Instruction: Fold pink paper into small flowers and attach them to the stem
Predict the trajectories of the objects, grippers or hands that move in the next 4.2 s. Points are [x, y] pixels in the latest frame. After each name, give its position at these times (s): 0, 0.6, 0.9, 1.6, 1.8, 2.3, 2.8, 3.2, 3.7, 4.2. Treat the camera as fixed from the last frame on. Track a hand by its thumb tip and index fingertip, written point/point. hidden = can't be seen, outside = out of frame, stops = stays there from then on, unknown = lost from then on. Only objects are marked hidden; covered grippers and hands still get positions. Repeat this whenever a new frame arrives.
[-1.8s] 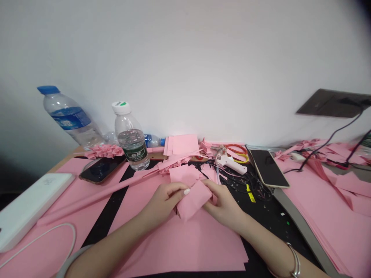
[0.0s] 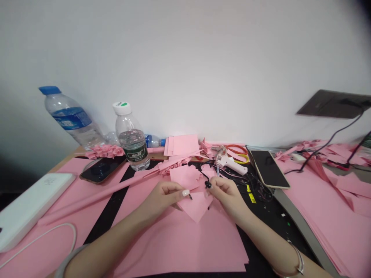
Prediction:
small folded pink paper square: [196, 205] [202, 201] [202, 200] [191, 188] [192, 188] [195, 195] [196, 198] [195, 176] [196, 174] [195, 178]
left hand: [191, 191]/[188, 199] [189, 189]/[182, 195] [194, 210]/[185, 196] [191, 188]/[190, 187] [192, 189]/[191, 188] [180, 191]/[185, 187] [176, 181]/[178, 190] [179, 177]/[179, 173] [183, 179]/[181, 185] [185, 180]/[182, 189]
right hand: [206, 183]/[211, 198] [216, 173]/[217, 188] [214, 173]/[213, 184] [200, 192]/[197, 189] [203, 188]/[200, 192] [207, 188]/[202, 188] [216, 180]/[210, 189] [209, 177]/[204, 178] [210, 175]/[211, 186] [205, 187]/[205, 179]

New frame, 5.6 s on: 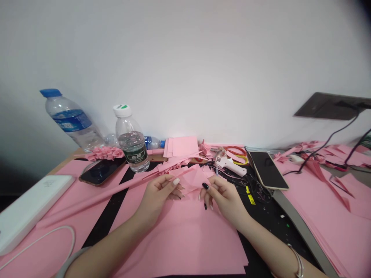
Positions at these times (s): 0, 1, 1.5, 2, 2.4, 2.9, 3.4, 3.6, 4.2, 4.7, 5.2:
small folded pink paper square: [194, 178] [188, 176] [191, 174] [193, 187] [194, 186] [192, 184] [193, 183] [193, 182] [189, 180] [188, 178] [187, 182]
left hand: [182, 179]/[180, 185] [178, 173]/[173, 193] [179, 170]/[179, 188] [187, 181]/[182, 201] [190, 180]/[186, 199] [192, 182]/[188, 203] [190, 182]/[188, 198] [191, 182]/[186, 199] [192, 179]/[189, 176] [192, 180]/[180, 171] [193, 183]/[184, 175]
right hand: [204, 182]/[204, 193] [200, 189]/[191, 190] [200, 178]/[194, 198] [193, 186]/[200, 207] [194, 187]/[195, 203] [193, 187]/[196, 200] [194, 187]/[196, 201] [193, 189]/[194, 204] [192, 183]/[195, 195] [192, 182]/[195, 195] [196, 178]/[196, 183]

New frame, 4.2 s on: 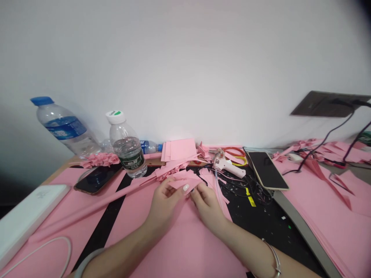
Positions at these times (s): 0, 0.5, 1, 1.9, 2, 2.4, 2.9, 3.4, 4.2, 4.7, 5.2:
left hand: [190, 184]/[187, 180] [190, 185]/[178, 175] [191, 188]/[182, 179] [187, 185]/[182, 185] [187, 185]/[182, 185] [189, 184]/[181, 187] [189, 184]/[181, 186] [190, 185]/[185, 183] [189, 183]/[182, 196] [191, 185]/[184, 196] [190, 183]/[185, 197]
right hand: [190, 188]/[194, 200] [190, 186]/[194, 200] [194, 183]/[195, 187] [197, 181]/[195, 182] [197, 181]/[195, 183] [196, 179]/[195, 182] [195, 178]/[194, 178] [194, 179]/[200, 192] [191, 186]/[197, 200] [189, 185]/[194, 199] [190, 187]/[193, 201]

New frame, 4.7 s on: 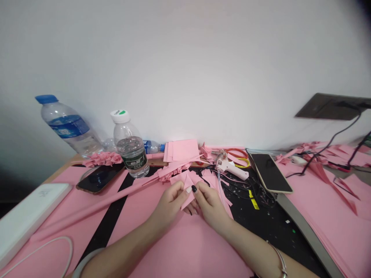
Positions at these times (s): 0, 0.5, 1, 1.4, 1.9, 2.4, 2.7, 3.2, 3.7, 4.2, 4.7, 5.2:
left hand: [195, 187]/[187, 198] [193, 185]/[188, 199] [200, 191]/[189, 195] [192, 183]/[190, 189] [193, 185]/[185, 199] [191, 183]/[190, 181] [191, 185]/[191, 183] [193, 185]/[189, 180] [196, 185]/[189, 195] [197, 186]/[195, 193] stops
right hand: [192, 187]/[197, 201] [193, 189]/[197, 203] [197, 183]/[203, 197] [198, 181]/[203, 196] [194, 185]/[196, 196] [200, 181]/[203, 198] [196, 183]/[201, 198] [198, 181]/[203, 200] [197, 183]/[200, 190] [197, 183]/[202, 181] [199, 183]/[204, 181] [199, 184]/[196, 184]

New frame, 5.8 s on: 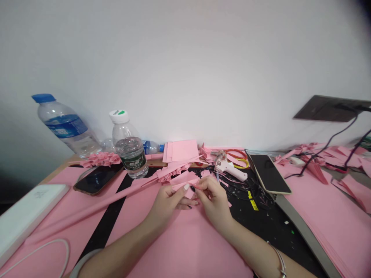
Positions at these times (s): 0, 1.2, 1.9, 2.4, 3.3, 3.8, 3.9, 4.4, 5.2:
left hand: [193, 184]/[193, 193] [192, 188]/[191, 189] [199, 196]/[196, 201] [197, 196]/[194, 202] [195, 194]/[195, 195] [195, 195]/[194, 196] [195, 195]/[194, 196] [194, 194]/[194, 194] [196, 192]/[196, 195]
right hand: [196, 186]/[197, 196] [199, 188]/[184, 186] [194, 183]/[199, 197] stops

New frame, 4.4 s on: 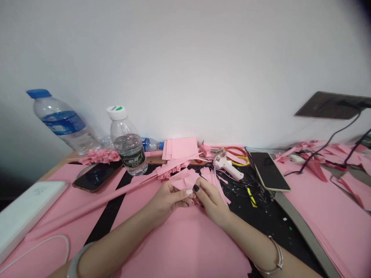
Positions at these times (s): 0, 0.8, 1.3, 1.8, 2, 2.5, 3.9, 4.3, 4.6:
small folded pink paper square: [186, 184] [186, 186] [186, 189] [189, 188] [191, 183] [191, 178] [187, 182] [185, 180] [184, 179]
left hand: [194, 191]/[194, 191] [196, 189]/[195, 192] [200, 197]/[193, 194] [200, 199]/[191, 183] [194, 190]/[186, 176] [187, 180]/[187, 178] [186, 178]/[189, 173] [185, 179]/[184, 171] [182, 177]/[182, 168]
right hand: [194, 186]/[198, 197] [194, 182]/[198, 196] [194, 185]/[198, 200] [194, 183]/[200, 199] [195, 180]/[200, 196] [192, 182]/[193, 196] [192, 187]/[191, 178] [189, 190]/[186, 186] [193, 187]/[188, 176]

